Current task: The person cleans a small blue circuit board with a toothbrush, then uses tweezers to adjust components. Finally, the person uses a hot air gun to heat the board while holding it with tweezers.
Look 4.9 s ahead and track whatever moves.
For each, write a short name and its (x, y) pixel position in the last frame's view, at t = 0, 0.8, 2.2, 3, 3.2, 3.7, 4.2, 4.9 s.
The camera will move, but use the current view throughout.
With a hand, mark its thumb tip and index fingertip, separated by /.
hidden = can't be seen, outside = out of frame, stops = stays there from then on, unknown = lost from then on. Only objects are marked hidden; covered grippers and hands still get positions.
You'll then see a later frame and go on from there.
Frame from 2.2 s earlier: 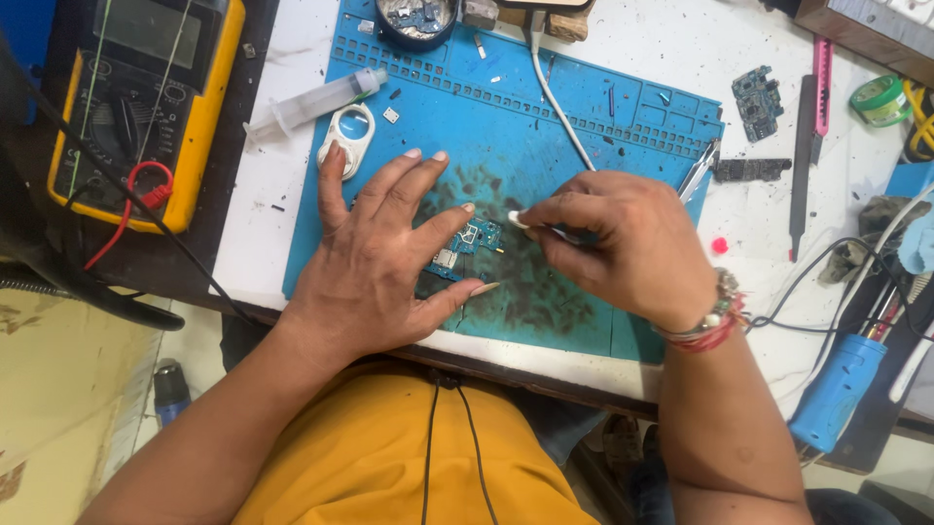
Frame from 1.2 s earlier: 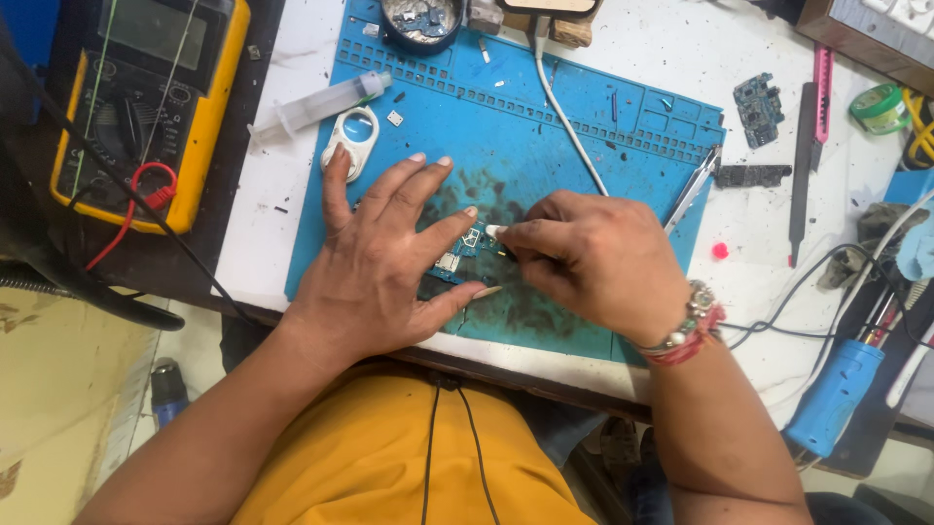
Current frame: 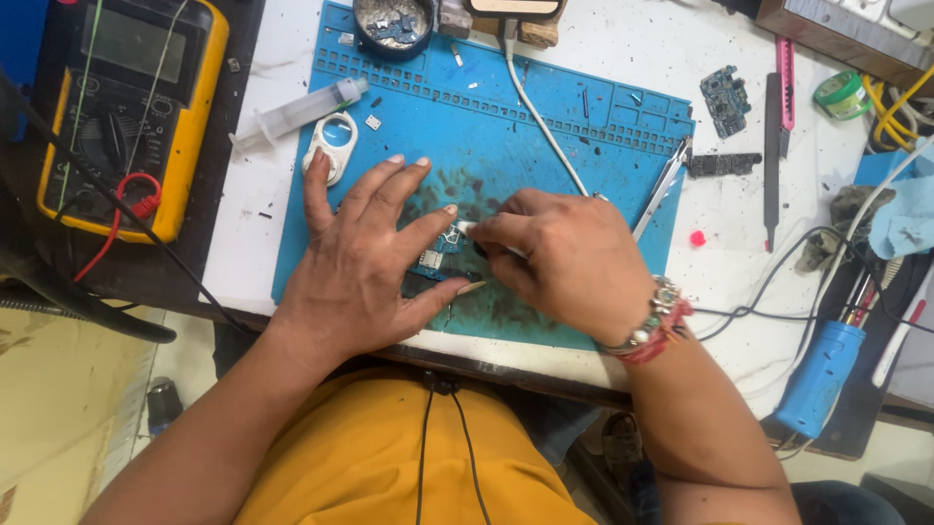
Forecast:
toothbrush with white head: (466, 227) (446, 208) (467, 213) (473, 223) (476, 214) (481, 232) (477, 228) (472, 228)
right hand: (494, 264)/(480, 234) (476, 244)/(459, 219) (497, 241)/(472, 216) (503, 251)/(485, 231) (506, 244)/(488, 225) (511, 259)/(495, 243) (504, 252)/(488, 232) (501, 251)/(480, 233)

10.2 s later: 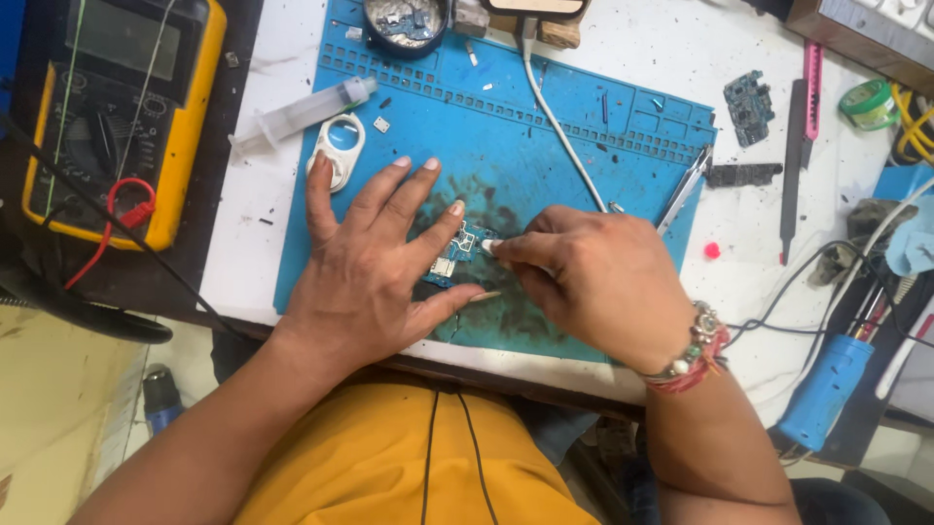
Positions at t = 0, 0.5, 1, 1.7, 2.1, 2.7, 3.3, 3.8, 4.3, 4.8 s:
toothbrush with white head: (489, 246) (497, 237) (487, 241) (487, 235) (484, 227) (494, 233) (473, 227) stops
right hand: (518, 274)/(502, 257) (521, 259)/(508, 248) (515, 273)/(494, 254) (512, 260)/(497, 245) (505, 260)/(490, 237) (518, 262)/(501, 241) (502, 257)/(484, 234) (494, 262)/(478, 239) stops

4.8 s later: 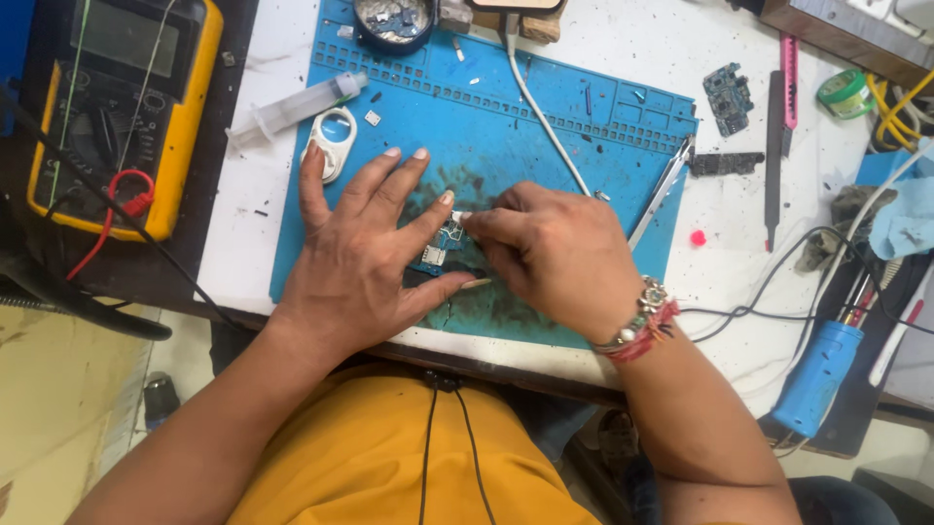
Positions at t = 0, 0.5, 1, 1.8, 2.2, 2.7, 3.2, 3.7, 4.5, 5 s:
toothbrush with white head: (460, 217) (458, 217) (461, 215) (470, 212) (478, 219) (473, 225) (474, 228) (478, 229) (544, 143) (513, 170)
right hand: (483, 247)/(468, 224) (482, 251)/(471, 227) (486, 248)/(474, 223) (498, 245)/(480, 222) (503, 250)/(488, 226) (499, 252)/(485, 233) (499, 257)/(486, 236) (505, 255)/(489, 235) (552, 154)/(554, 141) (531, 186)/(526, 167)

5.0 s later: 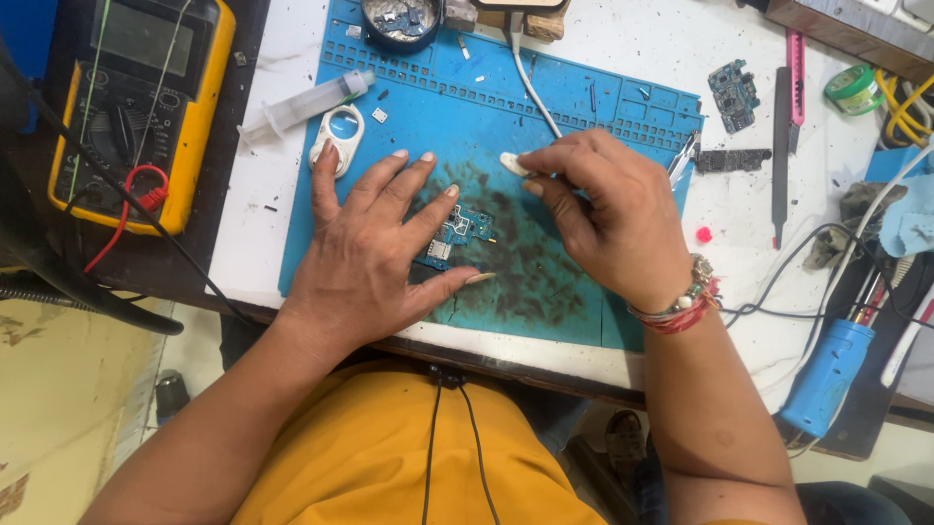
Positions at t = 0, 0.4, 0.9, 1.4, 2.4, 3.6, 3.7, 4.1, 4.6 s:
toothbrush with white head: (515, 165) (509, 191) (495, 217) (488, 208) (484, 217) (489, 223) (481, 216) stops
right hand: (533, 181)/(528, 161) (523, 207)/(519, 187) (513, 232)/(502, 213) (506, 221)/(502, 204) (509, 236)/(495, 217) (509, 242)/(501, 226) (497, 231)/(496, 217) (498, 226)/(498, 215) (493, 224)/(492, 211)

